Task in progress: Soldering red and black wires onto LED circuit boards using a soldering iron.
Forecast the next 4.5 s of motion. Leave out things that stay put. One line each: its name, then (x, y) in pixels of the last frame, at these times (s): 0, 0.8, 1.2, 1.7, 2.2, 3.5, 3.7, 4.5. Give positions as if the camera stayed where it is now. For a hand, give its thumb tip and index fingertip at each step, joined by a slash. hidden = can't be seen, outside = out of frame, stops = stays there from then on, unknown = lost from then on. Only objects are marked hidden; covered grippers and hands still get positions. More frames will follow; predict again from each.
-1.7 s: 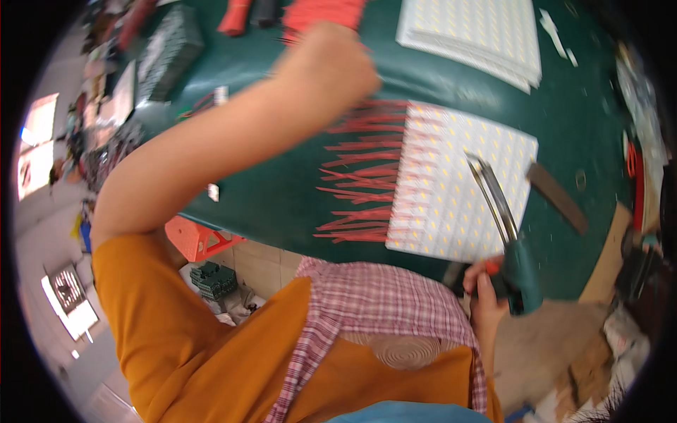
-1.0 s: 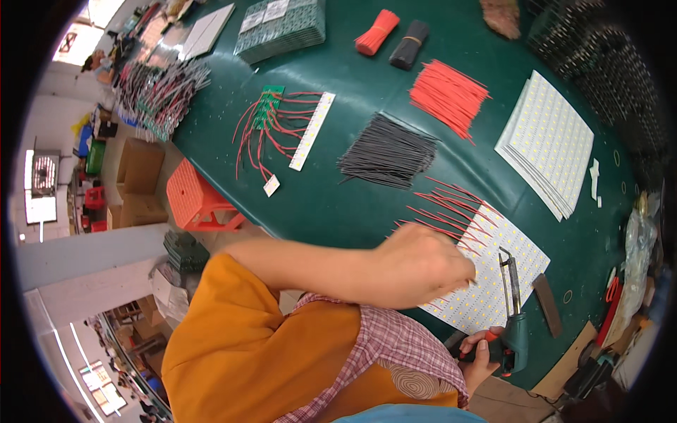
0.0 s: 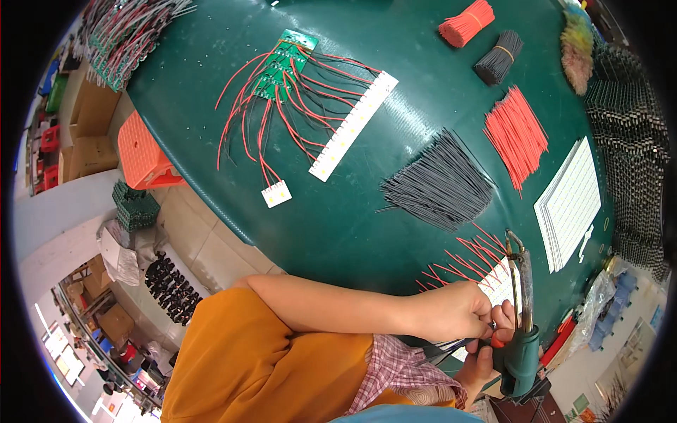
green soldering gun: (521, 347) (542, 325) (541, 308) (541, 299) (536, 306) (534, 322) (539, 323) (536, 318)
white LED strip wired to green circuit boards: (312, 106) (312, 106) (312, 106) (312, 106) (312, 106) (329, 88) (330, 83) (318, 88)
small bunch of black wires: (491, 325) (507, 318) (506, 331) hidden hidden hidden hidden (360, 124)
left hand: (486, 333)/(476, 340) (501, 328)/(499, 328) (496, 342)/(504, 331) unknown
right hand: (484, 349)/(501, 329) (509, 335)/(512, 317) (503, 321)/(514, 306) (505, 315)/(513, 295) (500, 319)/(506, 302) (500, 336)/(508, 319) (506, 333)/(514, 317) (503, 327)/(510, 314)

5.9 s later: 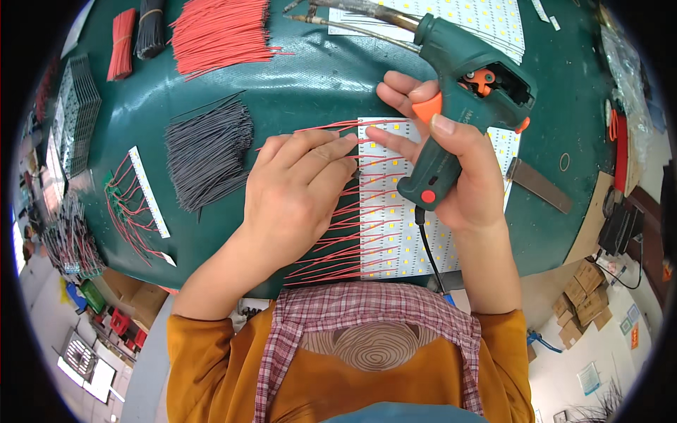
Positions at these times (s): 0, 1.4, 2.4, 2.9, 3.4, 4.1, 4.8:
green soldering gun: (457, 69) (499, 231) (516, 207) (463, 199) (465, 192) (455, 189) (454, 189)
white LED strip wired to green circuit boards: (133, 199) (133, 199) (102, 207) (120, 196) (123, 189) stops
small bunch of black wires: hidden hidden (143, 186) (152, 174) (162, 180) stops
left hand: (338, 176)/(348, 162) (326, 155)/(337, 126) (143, 202)/(136, 193) (149, 185)/(146, 177) (159, 190)/(154, 181) (163, 191)/(157, 179) (165, 190)/(156, 178)
right hand: (446, 117)/(413, 89) (452, 266)/(458, 227) (465, 242)/(487, 202) (400, 244)/(443, 195) (399, 240)/(442, 194) (397, 239)/(441, 188) (395, 238)/(438, 191)

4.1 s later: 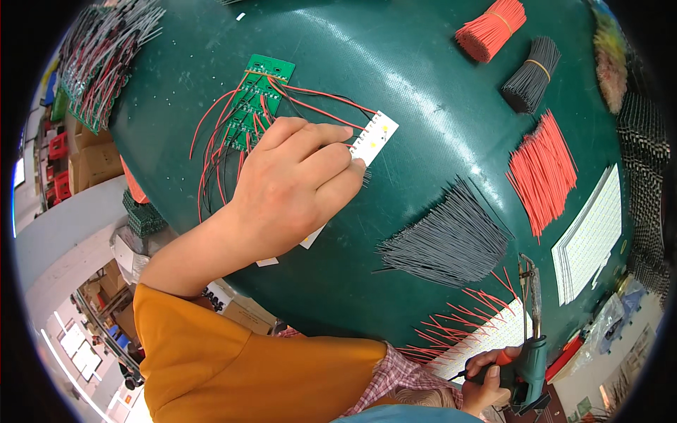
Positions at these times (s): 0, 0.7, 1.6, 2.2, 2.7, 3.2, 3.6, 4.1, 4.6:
green soldering gun: (530, 360) (530, 359) (529, 359) (540, 366) (543, 370) (525, 391) (507, 395) (469, 365) (468, 363)
white LED strip wired to green circuit boards: (305, 118) (304, 117) (310, 124) (309, 132) (312, 138) (310, 126) (333, 163) stops
small bunch of black wires: (365, 178) (366, 181) hidden hidden hidden (322, 200) (496, 319) (499, 297) (502, 295)
left hand: (341, 180)/(354, 166) (345, 182)/(358, 165) (351, 181)/(353, 176) (334, 200)/(334, 198) (335, 217)/(330, 220) (301, 192)/(321, 187) (482, 308)/(507, 314) (491, 292)/(505, 290) (489, 295)/(503, 289)
right hand: (498, 368)/(513, 349) (497, 367)/(510, 349) (496, 366)/(509, 348) (504, 374)/(526, 349) (502, 380)/(525, 351) (487, 396)/(505, 372) (478, 396)/(491, 378) (437, 369)/(443, 363) (437, 369)/(444, 362)

